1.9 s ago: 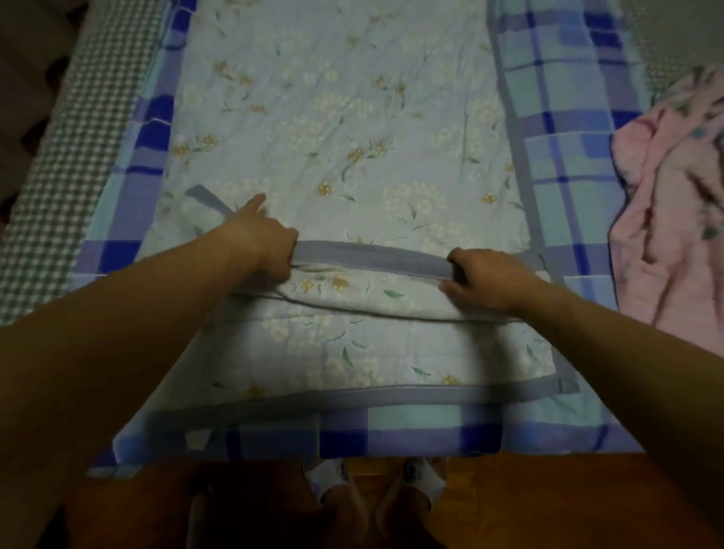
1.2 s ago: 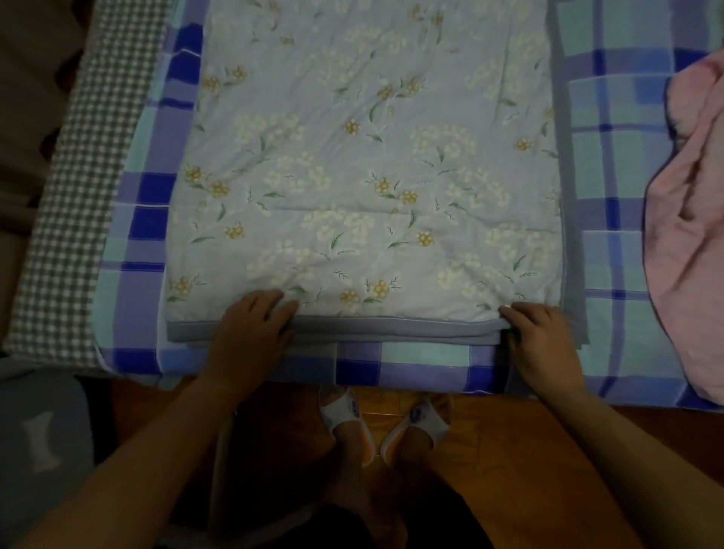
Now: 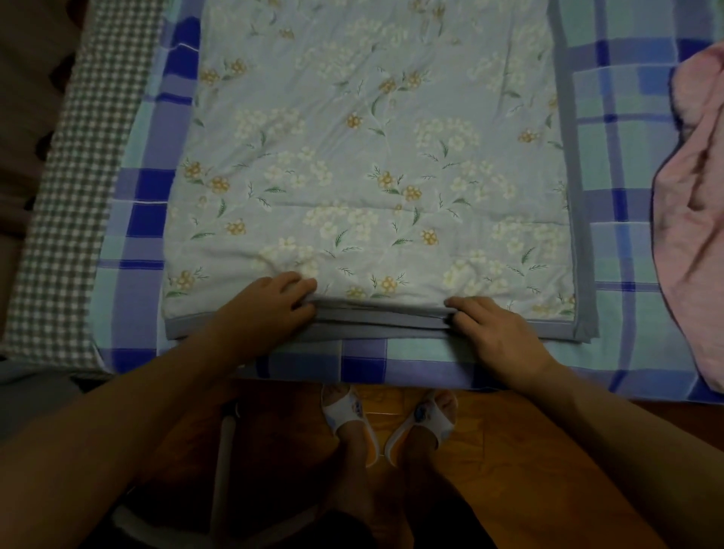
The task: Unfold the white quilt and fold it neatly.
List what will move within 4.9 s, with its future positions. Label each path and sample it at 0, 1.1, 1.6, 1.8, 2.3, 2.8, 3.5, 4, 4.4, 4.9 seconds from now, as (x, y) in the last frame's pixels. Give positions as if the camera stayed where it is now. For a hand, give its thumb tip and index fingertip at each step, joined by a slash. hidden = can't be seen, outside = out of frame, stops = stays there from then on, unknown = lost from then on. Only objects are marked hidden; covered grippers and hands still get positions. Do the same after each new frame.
white floral quilt: (378, 138) (376, 137) (376, 141) (376, 142) (375, 138) (374, 140) (378, 141) (390, 151) (404, 161) (388, 59)
left hand: (292, 322)/(303, 304) (225, 333)/(242, 305) (251, 340)/(251, 308) (301, 329)/(303, 306) (298, 328)/(309, 304) (296, 327)/(309, 315) (241, 293)/(239, 288) (119, 411)/(143, 406) (91, 353)/(103, 327) (269, 195)/(270, 208)
right hand: (461, 329)/(453, 315) (549, 353)/(535, 313) (529, 351)/(531, 317) (454, 337)/(456, 315) (377, 331)/(399, 308) (531, 332)/(528, 307) (550, 293)/(538, 295) (630, 396)/(623, 385) outside/(703, 304) (538, 184)/(529, 193)

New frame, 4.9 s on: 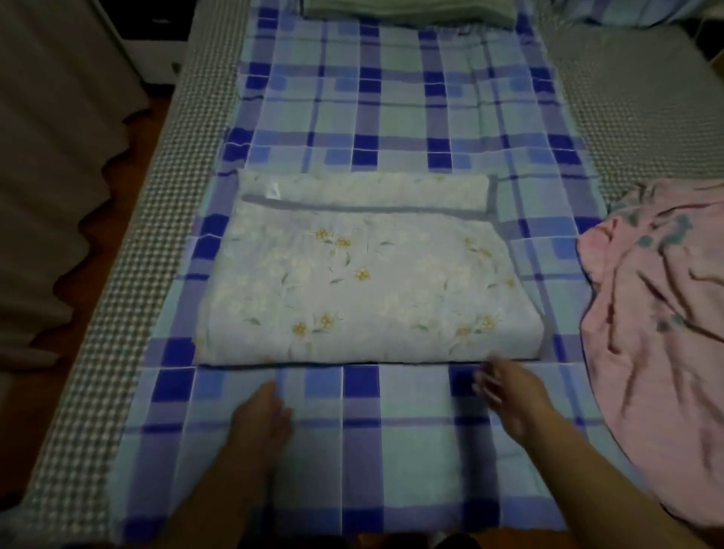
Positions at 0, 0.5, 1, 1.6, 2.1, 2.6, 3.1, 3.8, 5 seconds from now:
white floral quilt: (369, 272) (365, 292) (372, 362) (375, 330) (373, 323) (369, 309) (367, 303) (364, 320) (350, 347)
left hand: (282, 378)/(282, 387) (239, 353)/(233, 356) (241, 435)/(194, 434) (297, 275)/(275, 288) (269, 254)/(262, 254) (355, 262)/(343, 258) (341, 248)/(329, 258) (370, 291)/(358, 263) (244, 299)/(228, 278)
right hand: (487, 357)/(482, 362) (486, 365)/(492, 367) (573, 418)/(609, 423) (470, 270)/(479, 274) (476, 246)/(485, 241) (396, 253)/(395, 246) (388, 244)/(394, 249) (440, 264)/(452, 244) (389, 274)/(405, 253)

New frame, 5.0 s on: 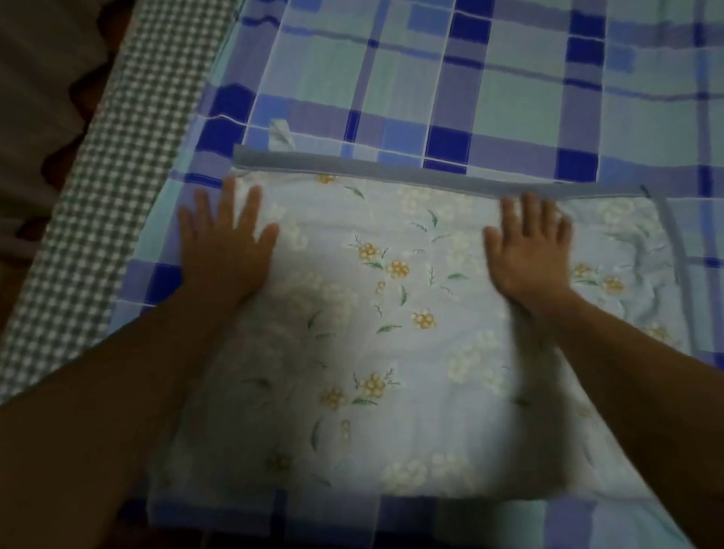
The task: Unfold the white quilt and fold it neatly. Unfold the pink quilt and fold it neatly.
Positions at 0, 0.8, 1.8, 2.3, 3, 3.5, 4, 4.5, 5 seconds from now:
white floral quilt: (424, 328) (430, 322) (491, 323) (470, 336) (490, 311) outside (306, 109) stops
left hand: (268, 225)/(247, 189) (223, 356)/(184, 347) (699, 362)/(672, 310) (604, 370)/(593, 316) (659, 372)/(567, 341) unknown
right hand: (494, 222)/(521, 194) (439, 331)/(461, 278) (701, 288)/(709, 250) (615, 229)/(621, 188) outside unknown

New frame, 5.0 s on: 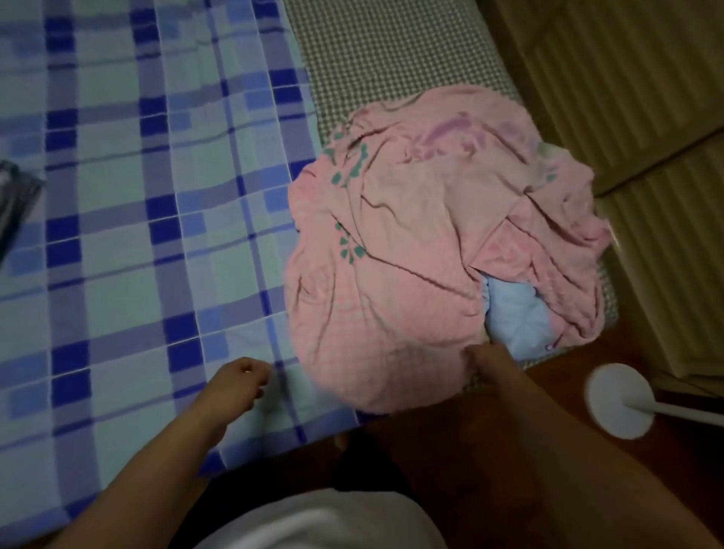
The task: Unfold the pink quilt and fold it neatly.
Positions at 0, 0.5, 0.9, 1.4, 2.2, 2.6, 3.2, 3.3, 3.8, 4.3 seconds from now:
pink quilt: (430, 238) (431, 217) (481, 219) (370, 219) (410, 268) (375, 303) (256, 243) (235, 253) (327, 358) (382, 304)
left hand: (268, 368)/(273, 373) (292, 410)/(301, 373) (228, 205)/(158, 109) unknown
right hand: (460, 356)/(476, 356) (381, 306)/(391, 327) unknown

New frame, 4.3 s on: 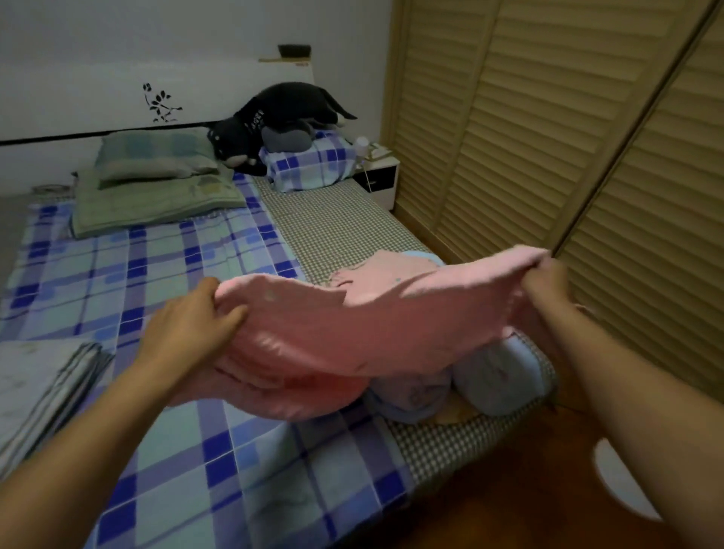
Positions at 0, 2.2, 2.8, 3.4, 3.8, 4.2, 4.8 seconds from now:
pink quilt: (368, 328) (222, 45) (260, 408) (135, 424) (124, 391) (144, 404) (172, 427)
left hand: (249, 306)/(231, 300) outside outside (139, 479)/(100, 458) (56, 464)/(89, 447) (48, 521)/(71, 514) outside
right hand: (521, 276)/(518, 272) outside (447, 361)/(453, 365) (162, 350)/(134, 353) (159, 475)/(145, 508) (150, 515)/(171, 539) (295, 433)/(275, 428)

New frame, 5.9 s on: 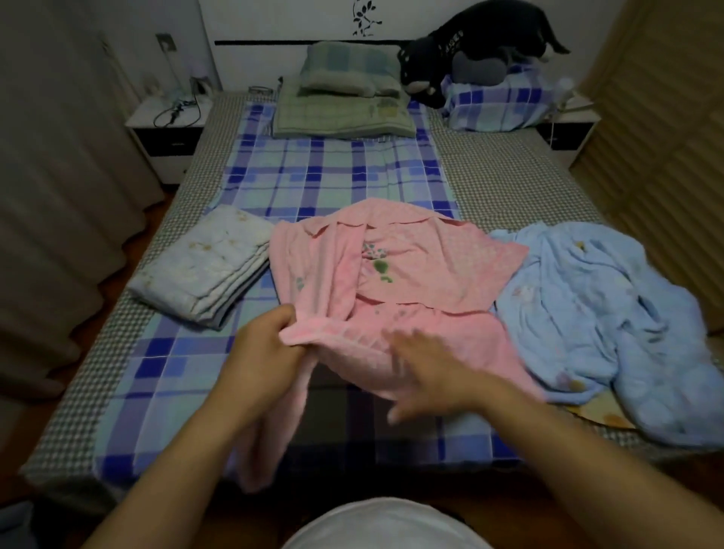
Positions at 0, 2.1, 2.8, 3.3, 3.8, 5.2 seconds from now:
pink quilt: (379, 289) outside (445, 246) (407, 338) (381, 178) (418, 306)

